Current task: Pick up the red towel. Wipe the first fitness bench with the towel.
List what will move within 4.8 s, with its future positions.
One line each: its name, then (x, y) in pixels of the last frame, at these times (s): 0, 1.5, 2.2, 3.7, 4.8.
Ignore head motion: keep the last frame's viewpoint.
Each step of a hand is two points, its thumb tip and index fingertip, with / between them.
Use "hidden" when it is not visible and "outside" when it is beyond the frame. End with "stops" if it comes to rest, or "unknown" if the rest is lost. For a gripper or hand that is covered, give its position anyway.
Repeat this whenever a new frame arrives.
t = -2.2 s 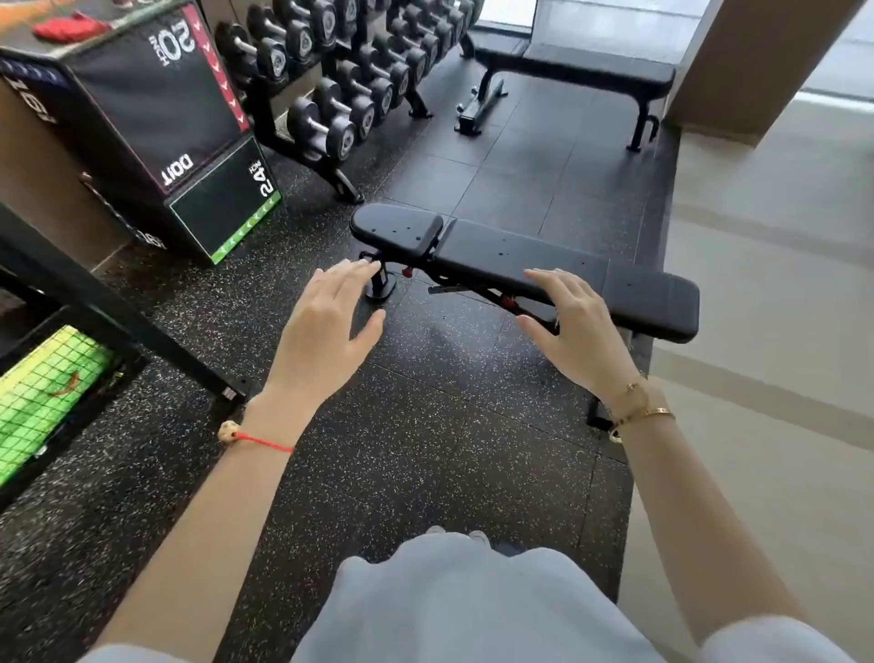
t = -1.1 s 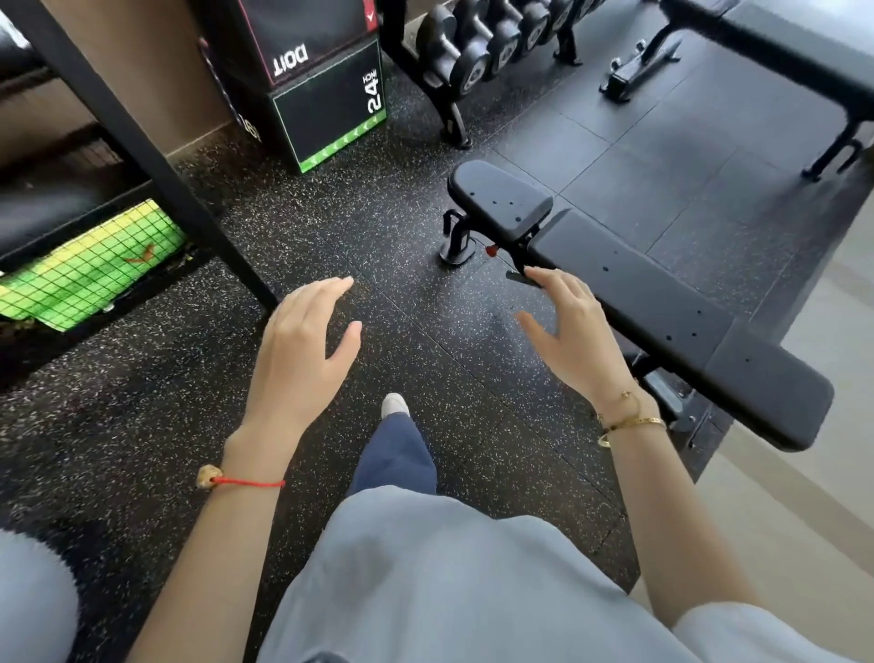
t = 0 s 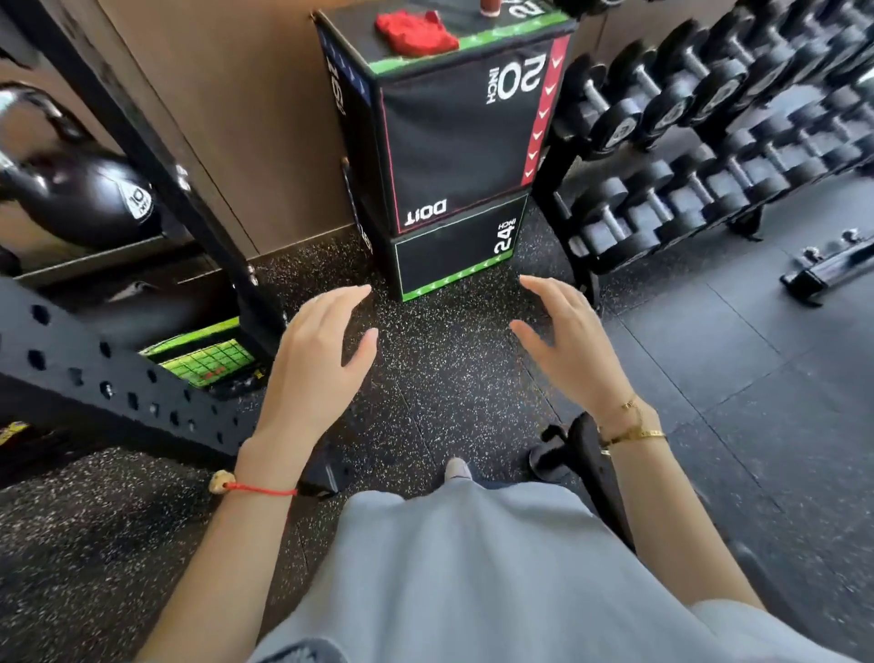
red towel: (417, 33) (417, 33) (413, 35) (433, 36) (518, 265)
left hand: (370, 330)/(365, 288) (379, 22)/(374, 11) (382, 51)/(373, 43) (382, 44)/(390, 38) (498, 202)/(519, 202)
right hand: (516, 321)/(523, 279) (441, 20)/(444, 9) (417, 31)/(431, 23) (435, 31)/(445, 33) (517, 263)/(530, 273)

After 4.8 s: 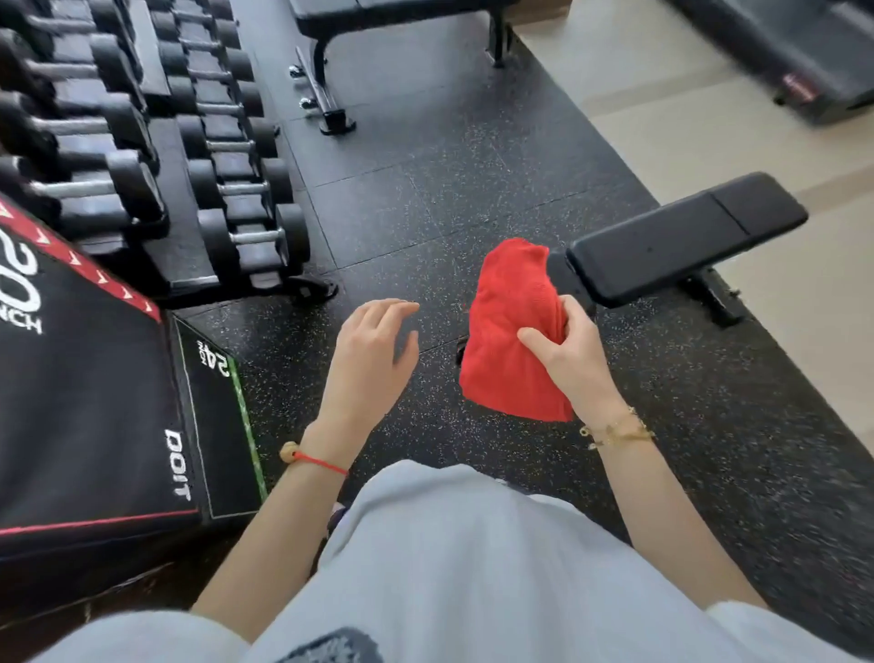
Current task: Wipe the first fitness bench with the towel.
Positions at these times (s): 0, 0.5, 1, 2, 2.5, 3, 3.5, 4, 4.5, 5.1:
red towel: (513, 329) (644, 292) (622, 227) (547, 289) (552, 293) (555, 281) (566, 287) (546, 301) (549, 299) (562, 294)
left hand: (407, 336)/(412, 311) (537, 299)/(538, 276) (539, 243)/(535, 226) (507, 305)/(502, 294) (506, 306)/(501, 297) (505, 306)/(499, 297) (499, 306)/(495, 297) (496, 309)/(491, 300) (496, 309)/(491, 301) (504, 302)/(500, 295)
right hand: (518, 330)/(533, 319) (637, 294)/(647, 281) (615, 235)/(625, 225) (543, 290)/(546, 280) (531, 297)/(523, 279) (537, 281)/(530, 264) (551, 285)/(544, 269) (528, 304)/(518, 287) (530, 302)/(521, 286) (544, 295)/(535, 279)

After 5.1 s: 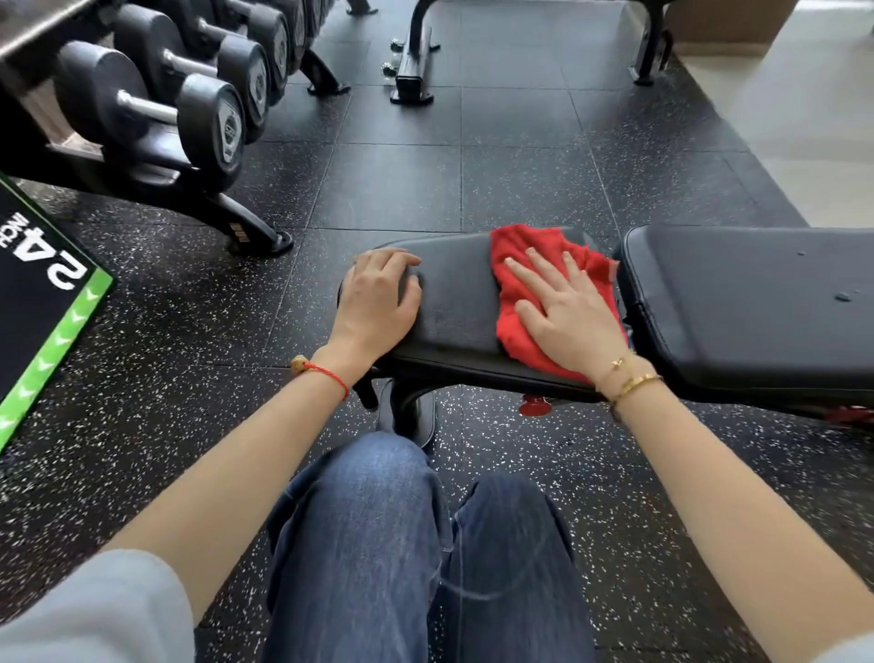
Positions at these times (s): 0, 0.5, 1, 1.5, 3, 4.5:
red towel: (556, 299) (552, 319) (515, 283) (445, 269) (528, 295) (547, 282)
left hand: (411, 278)/(414, 263) (428, 287)/(430, 266) (421, 285)/(426, 265) (364, 278)/(372, 254) (434, 286)/(439, 270) (440, 290)/(446, 270)
right hand: (521, 302)/(512, 258) (520, 329)/(503, 283) (479, 288)/(468, 246) (406, 274)/(394, 236) (489, 305)/(480, 258) (504, 279)/(506, 240)

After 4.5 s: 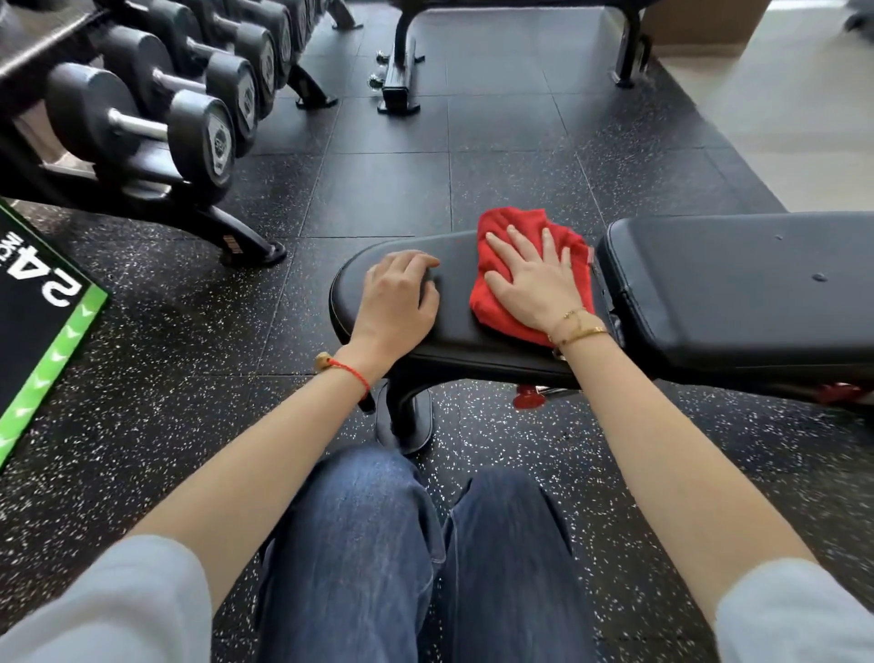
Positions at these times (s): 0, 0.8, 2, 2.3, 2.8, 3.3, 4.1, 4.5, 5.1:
red towel: (533, 273) (549, 291) (728, 259) (801, 270) (828, 288) (797, 284) (835, 299) (793, 261) (831, 256)
left hand: (428, 285)/(433, 266) (428, 290)/(433, 271) (665, 268)/(656, 248) (683, 273)/(667, 253) (684, 280)/(672, 253) (686, 282)/(673, 252) (688, 281)/(673, 257) (685, 282)/(675, 262) (685, 282)/(677, 263)
right hand: (491, 272)/(490, 235) (522, 288)/(514, 249) (702, 261)/(691, 222) (777, 266)/(762, 228) (807, 291)/(782, 256) (775, 292)/(745, 255) (800, 304)/(772, 268) (761, 260)/(738, 227) (798, 251)/(779, 222)

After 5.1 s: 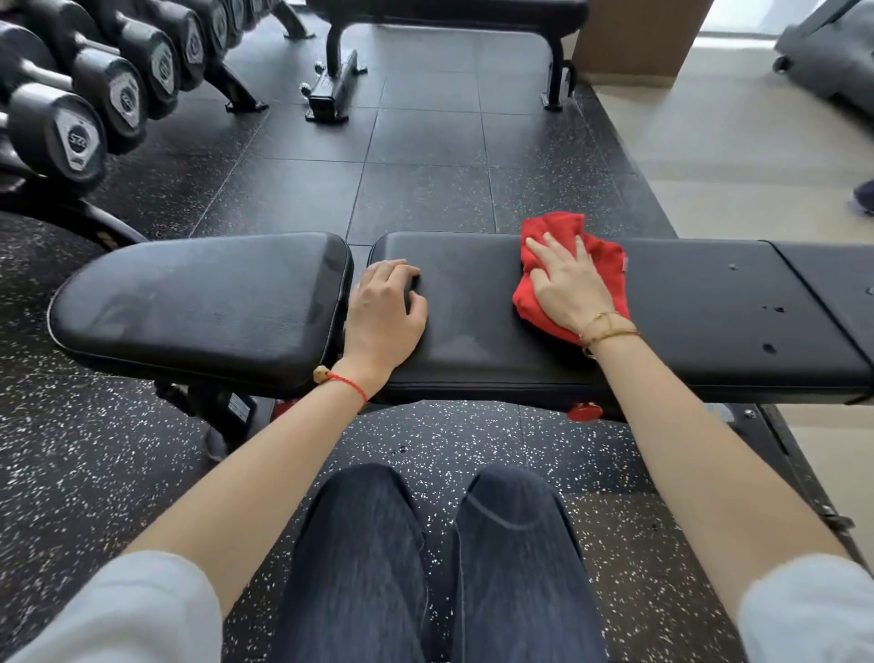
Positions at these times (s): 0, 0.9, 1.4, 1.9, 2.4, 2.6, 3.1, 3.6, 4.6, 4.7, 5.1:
red towel: (571, 275) (507, 307) (577, 305) (552, 303) (582, 308) (662, 342) (660, 312) (704, 288) (735, 326) (761, 324) (700, 287)
left hand: (412, 294)/(414, 275) (411, 296)/(415, 275) (447, 298)/(454, 290) (508, 302)/(505, 282) (506, 303)/(502, 298) (511, 300)/(512, 295) (596, 308)/(592, 295) (592, 313)/(590, 303) stops
right hand: (538, 269)/(532, 239) (476, 308)/(460, 271) (539, 295)/(536, 262) (524, 297)/(511, 263) (550, 306)/(538, 269) (630, 336)/(616, 297) (626, 315)/(606, 277) (674, 284)/(658, 251) (704, 327)/(681, 291) (730, 322)/(708, 288) (669, 287)/(650, 254)

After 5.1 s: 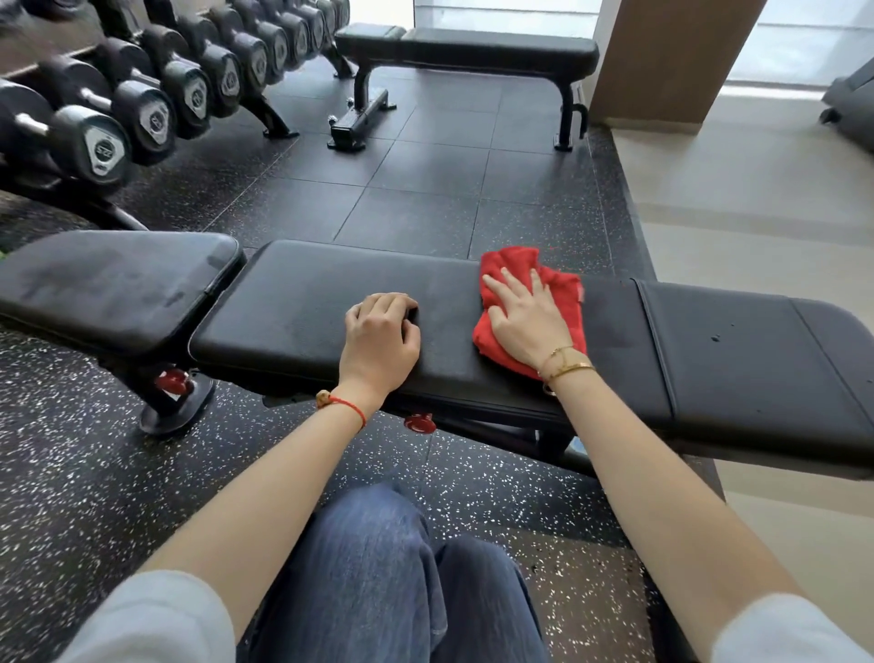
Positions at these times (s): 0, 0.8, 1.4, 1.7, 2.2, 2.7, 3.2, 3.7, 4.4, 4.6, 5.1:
red towel: (530, 310) (560, 346) (570, 330) (601, 363) (493, 322) (580, 319) (517, 357) (515, 317) (601, 319) (602, 359) (531, 313)
right hand: (494, 306)/(487, 274) (523, 338)/(516, 301) (533, 327)/(523, 293) (569, 354)/(556, 318) (460, 320)/(448, 287) (548, 307)/(546, 277) (488, 358)/(471, 320) (482, 314)/(473, 281) (571, 308)/(567, 279) (569, 351)/(559, 315) (497, 307)/(488, 276)

